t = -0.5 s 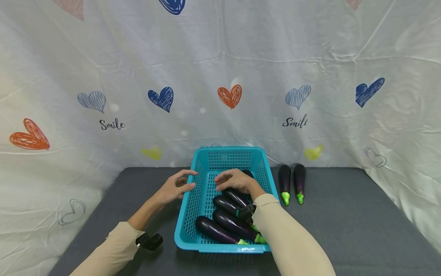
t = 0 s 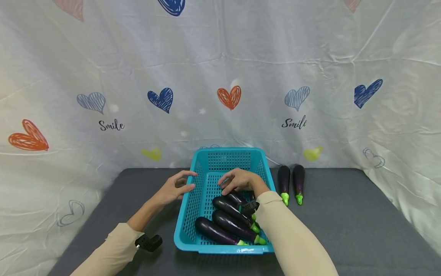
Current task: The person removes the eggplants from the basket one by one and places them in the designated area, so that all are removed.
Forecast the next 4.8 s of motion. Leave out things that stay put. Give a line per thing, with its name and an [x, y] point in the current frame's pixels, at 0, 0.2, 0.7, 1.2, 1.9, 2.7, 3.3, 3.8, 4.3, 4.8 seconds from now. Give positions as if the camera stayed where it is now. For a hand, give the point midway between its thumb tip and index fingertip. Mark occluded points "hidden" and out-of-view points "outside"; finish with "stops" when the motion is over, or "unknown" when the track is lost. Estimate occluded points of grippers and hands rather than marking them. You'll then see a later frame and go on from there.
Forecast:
purple eggplant with green stem: [236, 199] [235, 198] [231, 195] [230, 194] [229, 191] [227, 179] [225, 170] [232, 166] [235, 161] [247, 162]
right hand: [218, 189] [217, 187] [215, 182] [216, 184] [217, 181] [218, 167] [220, 156] [229, 152] [232, 147] [246, 148]

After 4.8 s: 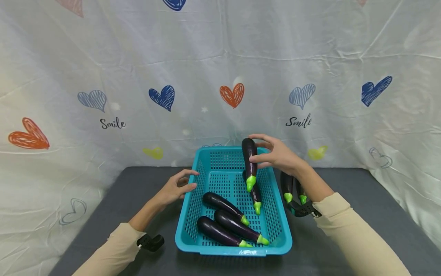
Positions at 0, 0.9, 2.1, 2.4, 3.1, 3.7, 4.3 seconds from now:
purple eggplant with green stem: [250, 162] [285, 164] [315, 174] [318, 178] [318, 181] stops
right hand: [249, 148] [285, 150] [316, 161] [319, 166] [319, 169] stops

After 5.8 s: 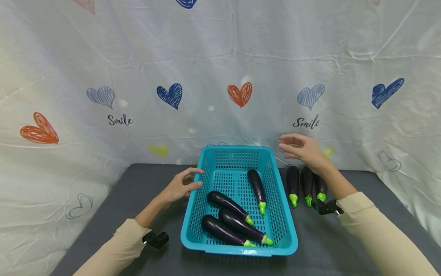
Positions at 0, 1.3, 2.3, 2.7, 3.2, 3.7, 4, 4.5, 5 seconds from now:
purple eggplant with green stem: [229, 205] [229, 205] [229, 205] [229, 205] [229, 205] [229, 205] [228, 204] [229, 204] [230, 195]
right hand: [279, 143] [237, 137] [216, 152] [212, 161] [210, 176] [209, 185] [209, 189] [210, 193] [216, 180]

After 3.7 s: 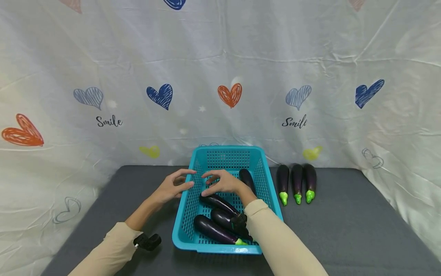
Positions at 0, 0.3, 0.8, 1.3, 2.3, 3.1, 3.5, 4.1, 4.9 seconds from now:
purple eggplant with green stem: [220, 205] [220, 204] [221, 204] [222, 195] [224, 187] [226, 188] [224, 190] [219, 183] [222, 166]
right hand: [201, 186] [201, 190] [202, 193] [208, 181] [217, 170] [216, 172] [214, 177] [212, 169] [219, 152]

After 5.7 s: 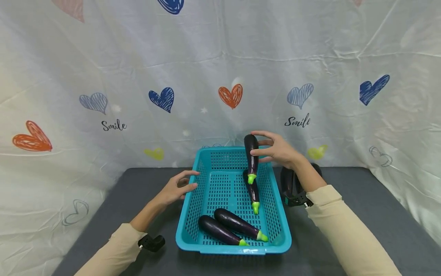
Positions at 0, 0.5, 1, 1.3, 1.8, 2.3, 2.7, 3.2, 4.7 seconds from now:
purple eggplant with green stem: [252, 156] [273, 155] [295, 160] [303, 167] [317, 174] [326, 177] [327, 180] [326, 181] [322, 181]
right hand: [251, 143] [273, 141] [297, 147] [307, 151] [321, 160] [330, 164] [330, 168] [328, 169] [305, 147]

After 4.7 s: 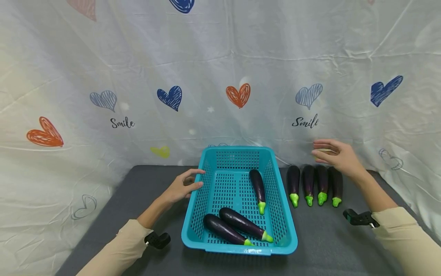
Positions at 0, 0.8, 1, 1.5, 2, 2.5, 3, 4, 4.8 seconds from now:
purple eggplant with green stem: [258, 189] [258, 189] [258, 189] [258, 189] [258, 189] [258, 189] [258, 189] [254, 189] [243, 194]
right hand: [313, 148] [275, 144] [265, 142] [242, 143] [227, 147] [221, 153] [230, 158] [237, 164] [233, 171]

